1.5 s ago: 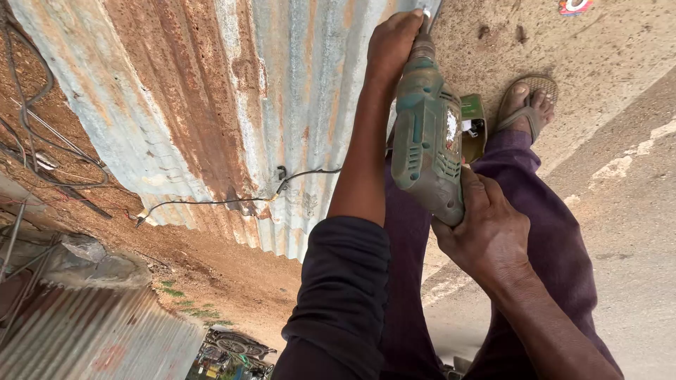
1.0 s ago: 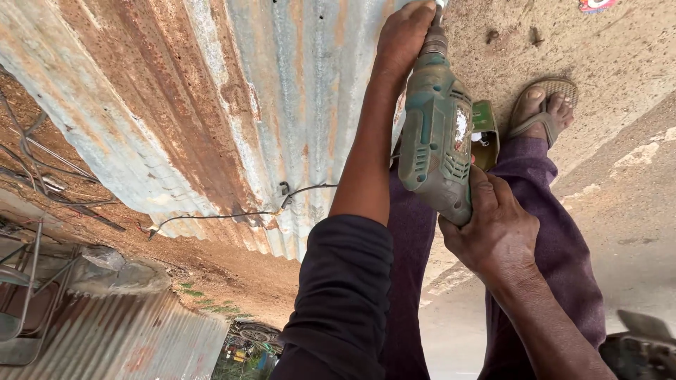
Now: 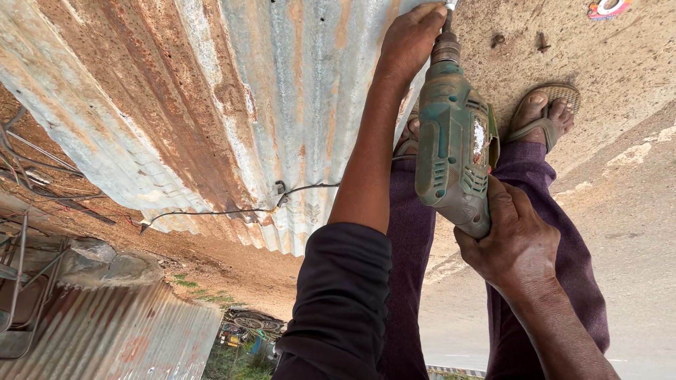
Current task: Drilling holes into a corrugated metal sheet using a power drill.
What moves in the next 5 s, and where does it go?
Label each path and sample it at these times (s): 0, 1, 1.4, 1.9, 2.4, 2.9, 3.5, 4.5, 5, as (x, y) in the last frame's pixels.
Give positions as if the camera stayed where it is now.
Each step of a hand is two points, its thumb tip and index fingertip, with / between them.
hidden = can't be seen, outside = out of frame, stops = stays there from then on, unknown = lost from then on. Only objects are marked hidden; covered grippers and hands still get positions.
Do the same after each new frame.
green corded power drill: (453, 140) (505, 134) (530, 162) (624, 168) (577, 180) (498, 194) (441, 149) (439, 135) (439, 121)
silver screw with washer: (451, 4) hidden hidden hidden (564, 19) (496, 51) hidden (437, 1) outside
left hand: (442, 11)/(439, 3) outside/(443, 21) (466, 3)/(464, 25) outside/(500, 1) (503, 17)/(520, 8) (456, 56)/(475, 49) (423, 7)/(429, 17) (425, 6)/(427, 3) (391, 1)/(408, 22)
right hand: (462, 223)/(492, 172) (497, 214)/(521, 193) (517, 241)/(547, 218) (576, 251)/(608, 240) (556, 258)/(562, 260) (514, 263)/(542, 219) (452, 228)/(482, 179) (446, 220)/(477, 164) (451, 215)/(487, 170)

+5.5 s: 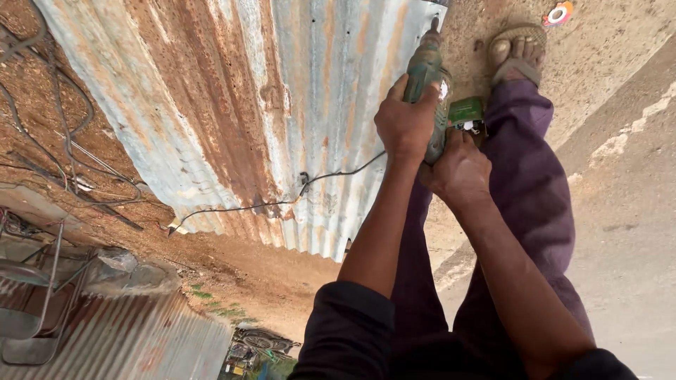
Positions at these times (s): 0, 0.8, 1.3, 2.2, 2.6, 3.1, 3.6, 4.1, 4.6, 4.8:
right hand: (423, 162)/(450, 141) (411, 161)/(446, 144) (407, 166)/(447, 137) (410, 168)/(447, 147) (415, 166)/(447, 137) (412, 168)/(447, 143) (413, 164)/(446, 144) (414, 166)/(447, 140) (423, 168)/(454, 140) (420, 164)/(454, 140)

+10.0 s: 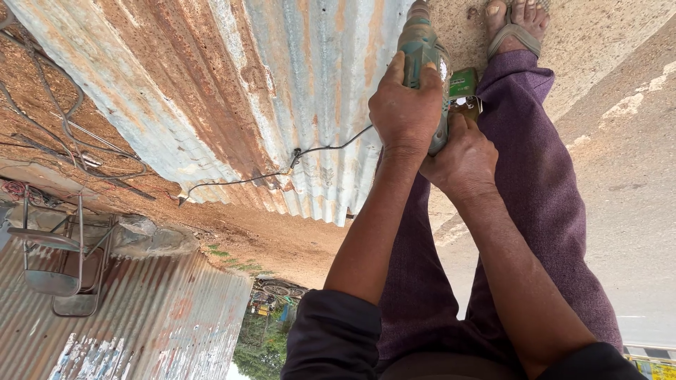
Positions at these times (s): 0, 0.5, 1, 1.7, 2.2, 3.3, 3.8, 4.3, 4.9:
green corded power drill: (423, 64) (416, 66) (424, 62) (423, 65) (428, 64) (433, 61) (429, 60) (427, 49) (433, 55)
left hand: (429, 70)/(398, 56) (419, 72)/(391, 60) (429, 70)/(399, 61) (426, 67)/(396, 61) (433, 64)/(401, 57) (434, 63)/(403, 54) (427, 64)/(402, 54) (429, 57)/(399, 47) (436, 58)/(407, 48)
right hand: (413, 154)/(450, 126) (417, 153)/(449, 125) (421, 152)/(458, 123) (425, 149)/(457, 121) (436, 147)/(462, 122) (441, 149)/(465, 128) (434, 149)/(457, 126) (426, 138)/(456, 115) (437, 141)/(461, 114)

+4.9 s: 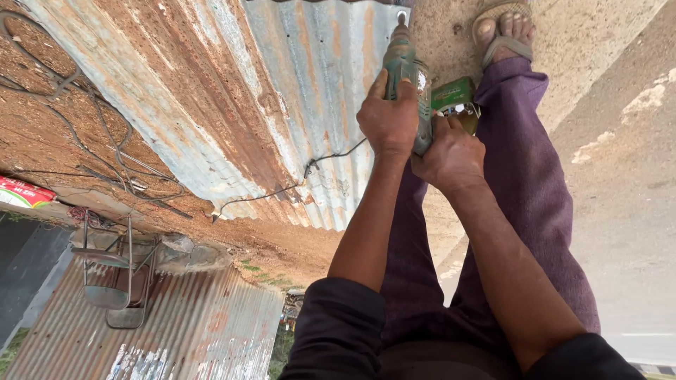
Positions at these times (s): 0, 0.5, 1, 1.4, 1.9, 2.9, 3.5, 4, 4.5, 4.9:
green corded power drill: (406, 78) (416, 74) (420, 75) (417, 76) (420, 74) (418, 67) (416, 74) (421, 73) stops
left hand: (405, 82)/(383, 73) (414, 79)/(389, 74) (411, 76)/(389, 72) (412, 77)/(388, 72) (411, 75)/(393, 69) (399, 61)/(391, 62) (390, 69)/(386, 69) (395, 71)/(391, 67) stops
right hand: (416, 153)/(437, 127) (439, 149)/(452, 128) (440, 144)/(452, 122) (429, 156)/(448, 130) (422, 156)/(447, 130) (409, 153)/(442, 124) (419, 147)/(442, 124) (418, 149)/(445, 127) (421, 147)/(450, 125) (421, 146)/(450, 121)

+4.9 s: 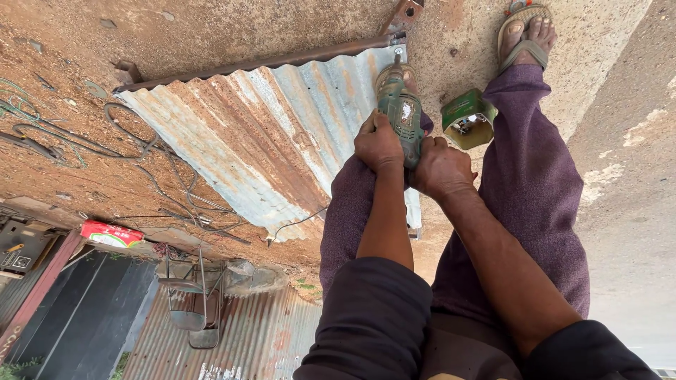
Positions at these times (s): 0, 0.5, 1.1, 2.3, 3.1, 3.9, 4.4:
green corded power drill: (400, 112) (401, 112) (399, 111) (398, 109) (397, 110) (411, 100) (458, 72)
left hand: (378, 113)/(377, 110) (381, 113)/(380, 109) (383, 113)/(378, 108) (386, 111)/(378, 108) (385, 115)/(378, 109) (407, 139)/(376, 134) (416, 117)/(416, 113)
right hand: (411, 172)/(432, 147) (411, 172)/(433, 148) (411, 176)/(432, 148) (409, 167)/(429, 149) (411, 166)/(427, 152) (412, 152)/(438, 127) (440, 132)/(447, 125)

